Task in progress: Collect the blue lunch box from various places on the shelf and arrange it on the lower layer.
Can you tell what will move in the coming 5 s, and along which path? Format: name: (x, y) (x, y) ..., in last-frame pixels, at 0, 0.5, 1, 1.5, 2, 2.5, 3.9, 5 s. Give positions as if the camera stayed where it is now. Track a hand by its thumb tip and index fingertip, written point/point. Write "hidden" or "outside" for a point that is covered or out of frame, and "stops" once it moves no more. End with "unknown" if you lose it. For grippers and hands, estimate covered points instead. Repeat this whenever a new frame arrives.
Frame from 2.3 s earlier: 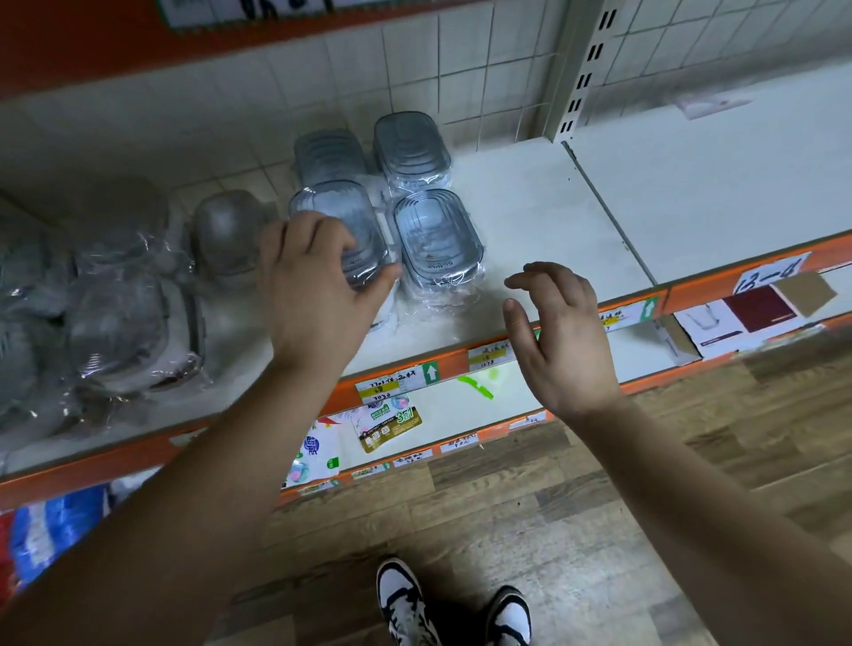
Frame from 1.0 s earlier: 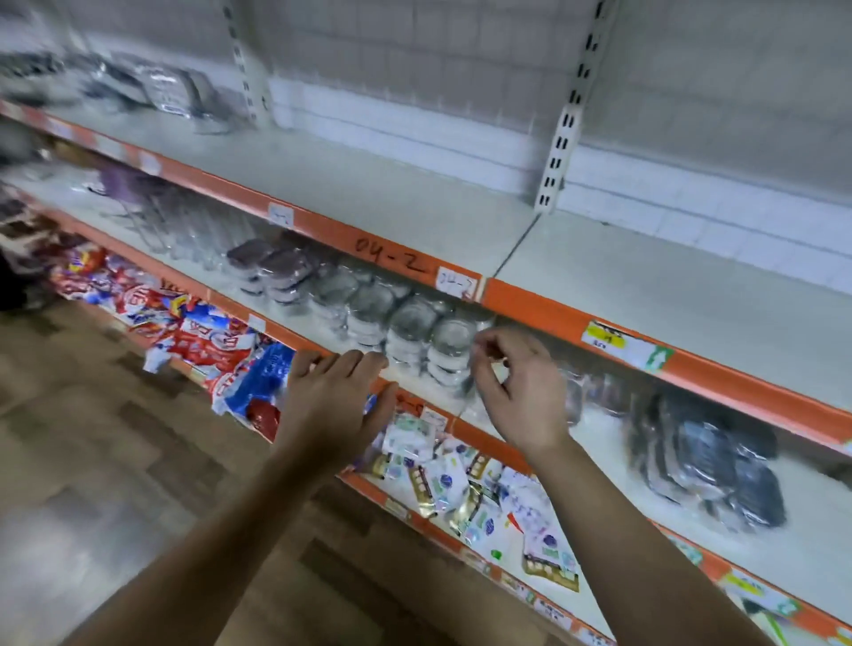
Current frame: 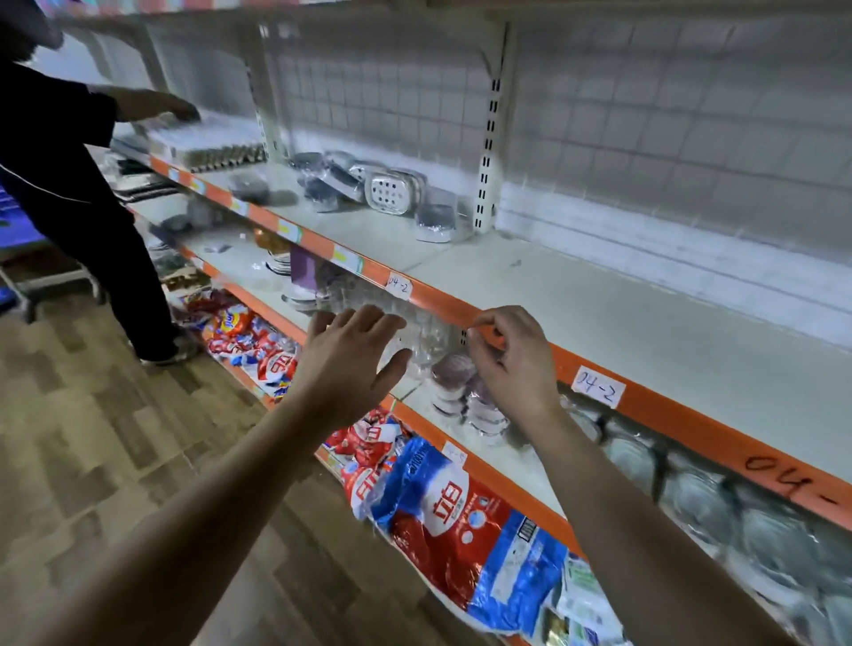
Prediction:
blue-lidded box in plastic wrap: (435, 222) (435, 222) (435, 222) (435, 212) (447, 228) (448, 229) (438, 257) (479, 442)
pink-lidded box in plastic wrap: (390, 193) (390, 193) (390, 193) (390, 193) (390, 193) (391, 197) (361, 222) (360, 318)
left hand: (406, 350)/(392, 332) (323, 281)/(324, 276) (312, 232)/(320, 230) (342, 200)/(349, 202) (370, 173)/(379, 168) (385, 192)/(382, 181) (350, 222)/(373, 221) (360, 345)/(358, 322)
right hand: (473, 333)/(474, 329) (381, 270)/(389, 269) (367, 241)/(379, 240) (409, 219)/(424, 206) (419, 225)/(443, 228) (420, 225)/(444, 226) (410, 242)/(436, 242) (447, 438)/(479, 435)

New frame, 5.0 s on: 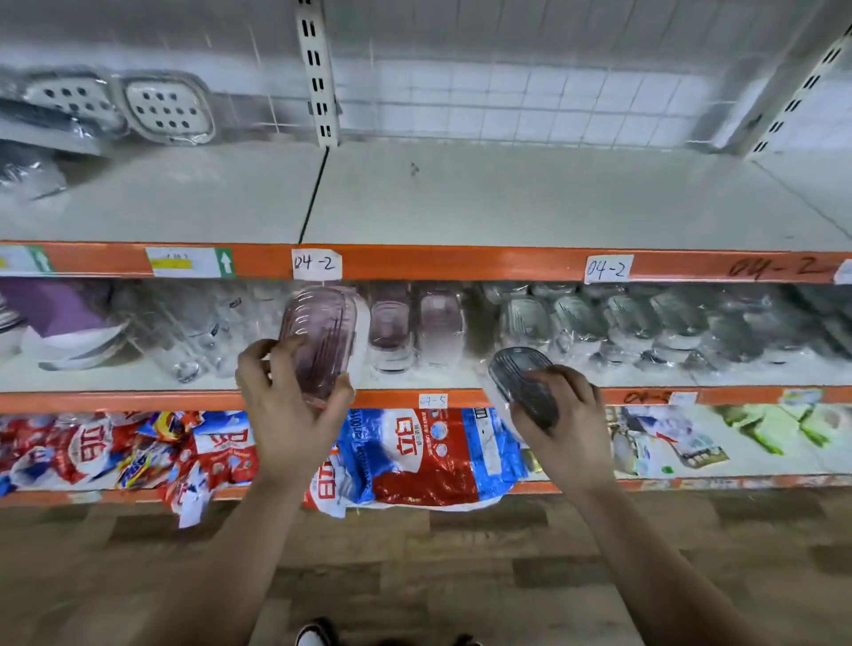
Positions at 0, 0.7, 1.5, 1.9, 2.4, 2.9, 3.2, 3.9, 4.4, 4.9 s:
blue-lidded box in plastic wrap: (523, 385) (480, 382) (520, 379) (667, 387) outside outside outside outside outside outside
pink-lidded box in plastic wrap: (324, 341) (387, 325) (396, 307) (395, 319) stops
left hand: (339, 374)/(302, 345) (398, 342)/(376, 327) (427, 337)/(418, 320) (577, 377)/(571, 364) (791, 407)/(771, 396) outside outside outside outside outside
right hand: (517, 407)/(526, 379) (475, 400)/(486, 379) (516, 397)/(528, 380) (656, 405)/(666, 391) outside outside outside outside outside outside

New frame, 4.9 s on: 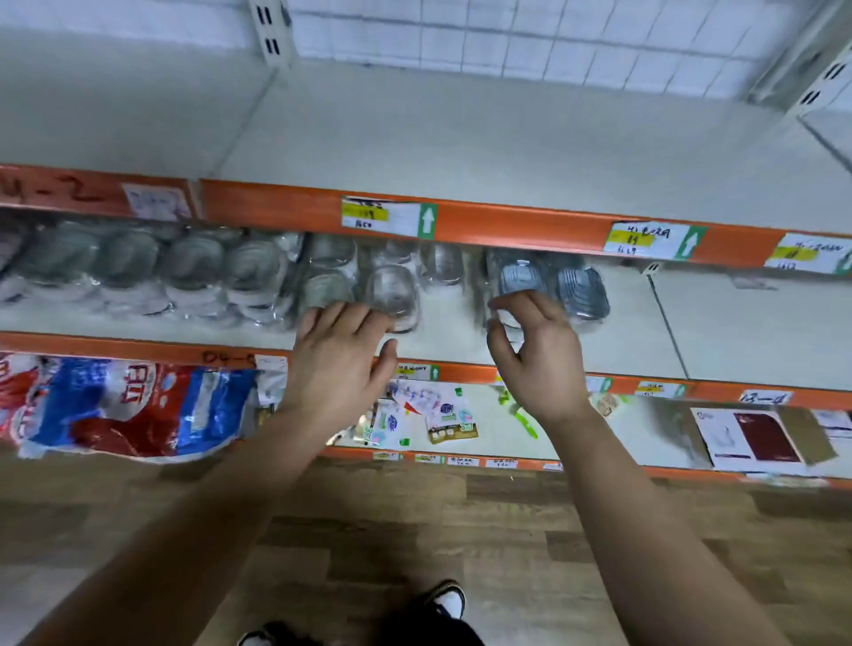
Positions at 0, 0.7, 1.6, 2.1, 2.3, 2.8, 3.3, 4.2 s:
left hand: (386, 341)/(379, 334) outside outside outside outside outside outside outside
right hand: (498, 320)/(493, 308) outside outside outside outside outside outside outside

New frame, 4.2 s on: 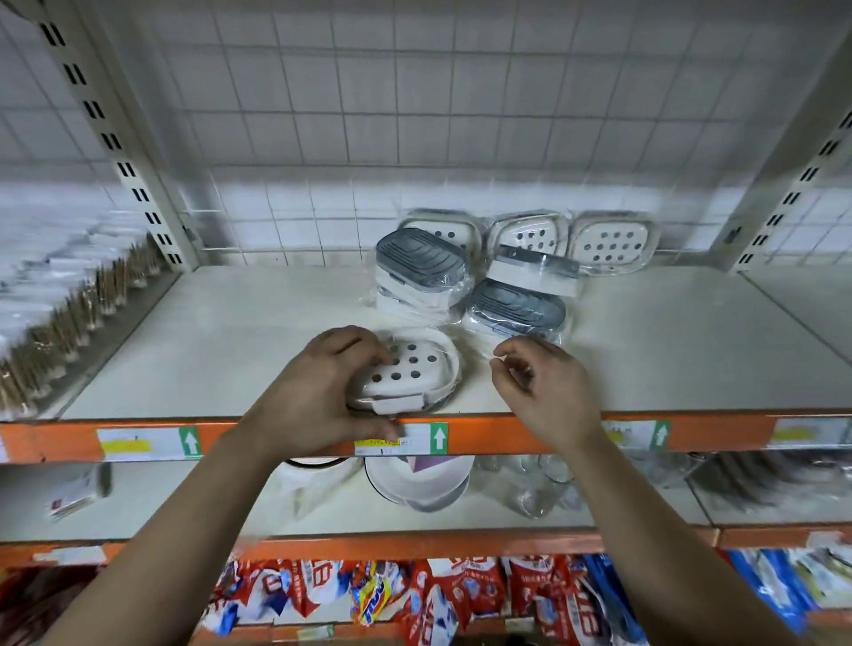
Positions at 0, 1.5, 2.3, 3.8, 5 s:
blue-lidded box in plastic wrap: (403, 370) (344, 343) (481, 346) outside outside
blue-lidded box in plastic wrap: (422, 262) (415, 261) (639, 348) outside outside
left hand: (402, 436)/(390, 364) (350, 365)/(331, 340) (493, 381)/(470, 336) outside outside
right hand: (496, 361)/(495, 356) (417, 283)/(423, 249) (638, 375)/(652, 342) outside outside

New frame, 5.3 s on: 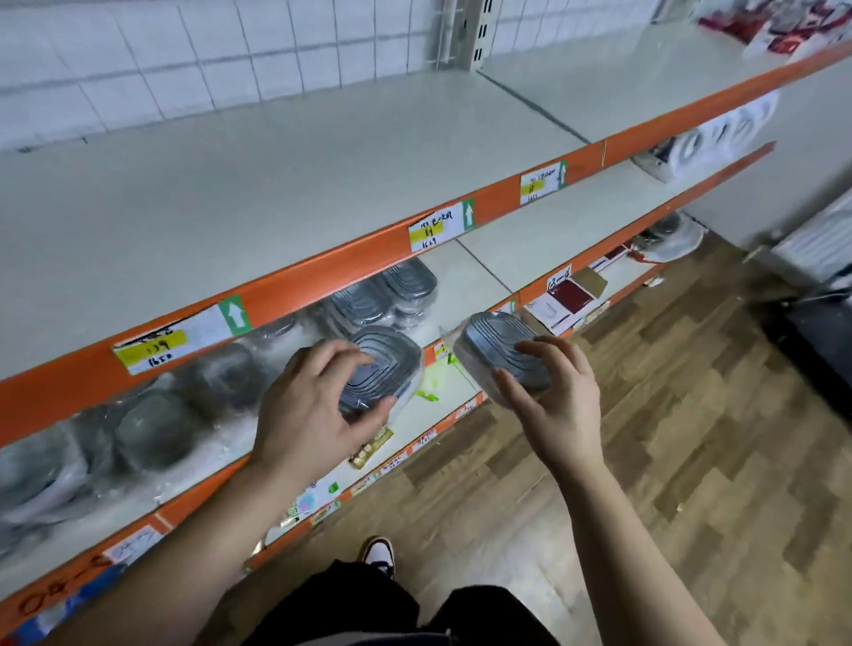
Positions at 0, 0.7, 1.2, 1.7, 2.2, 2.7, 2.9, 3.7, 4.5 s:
blue-lidded box in plastic wrap: (378, 372) (511, 284) (492, 299) (497, 303) (489, 281) (473, 264) (484, 265) (515, 305) hidden
blue-lidded box in plastic wrap: (502, 353) (495, 277) (416, 249) (412, 246) (413, 244) (413, 244) (413, 244) (413, 244) hidden
left hand: (387, 394)/(368, 365) (506, 312)/(475, 307) (491, 327)/(464, 322) (500, 324)/(477, 324) (491, 300)/(467, 307) (478, 278)/(444, 275) (486, 289)/(459, 284) (330, 468)/(295, 456) unknown
right hand: (498, 371)/(513, 351) (501, 282)/(503, 274) (415, 251)/(422, 247) (440, 254)/(431, 248) (502, 286)/(493, 275) (503, 285)/(494, 275) (511, 288)/(501, 284) (375, 387)/(339, 378) unknown

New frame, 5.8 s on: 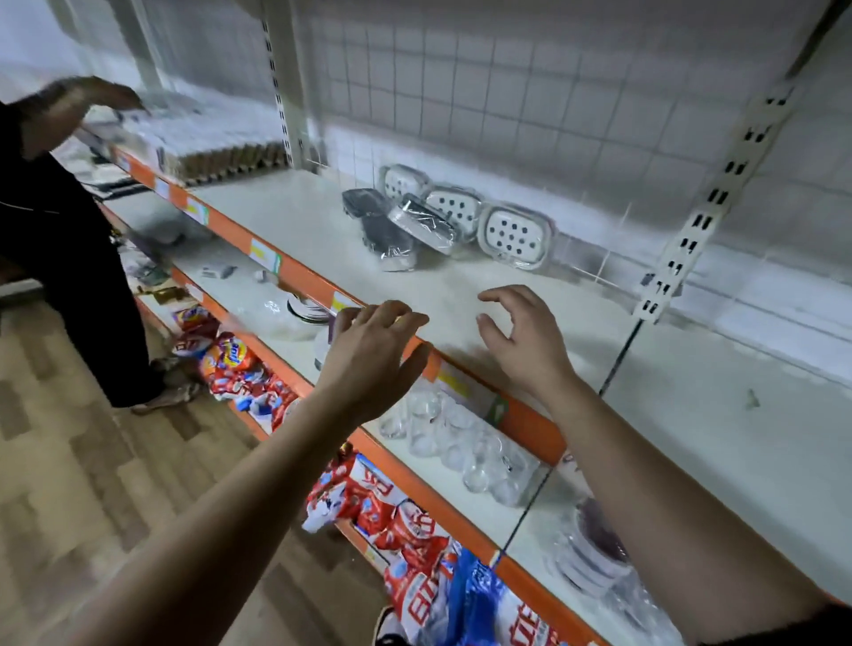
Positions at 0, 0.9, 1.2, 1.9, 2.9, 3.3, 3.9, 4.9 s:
blue-lidded box in plastic wrap: (425, 224) (415, 221) (416, 231) (478, 275) hidden hidden hidden hidden
blue-lidded box in plastic wrap: (389, 241) (389, 241) (384, 247) (425, 268) outside hidden hidden hidden
left hand: (424, 344)/(416, 327) (350, 235)/(359, 232) (345, 234)/(363, 234) (385, 261)/(414, 252) outside unknown
right hand: (481, 318)/(479, 303) (409, 214)/(421, 207) (403, 222)/(428, 221) (461, 266)/(489, 267) unknown

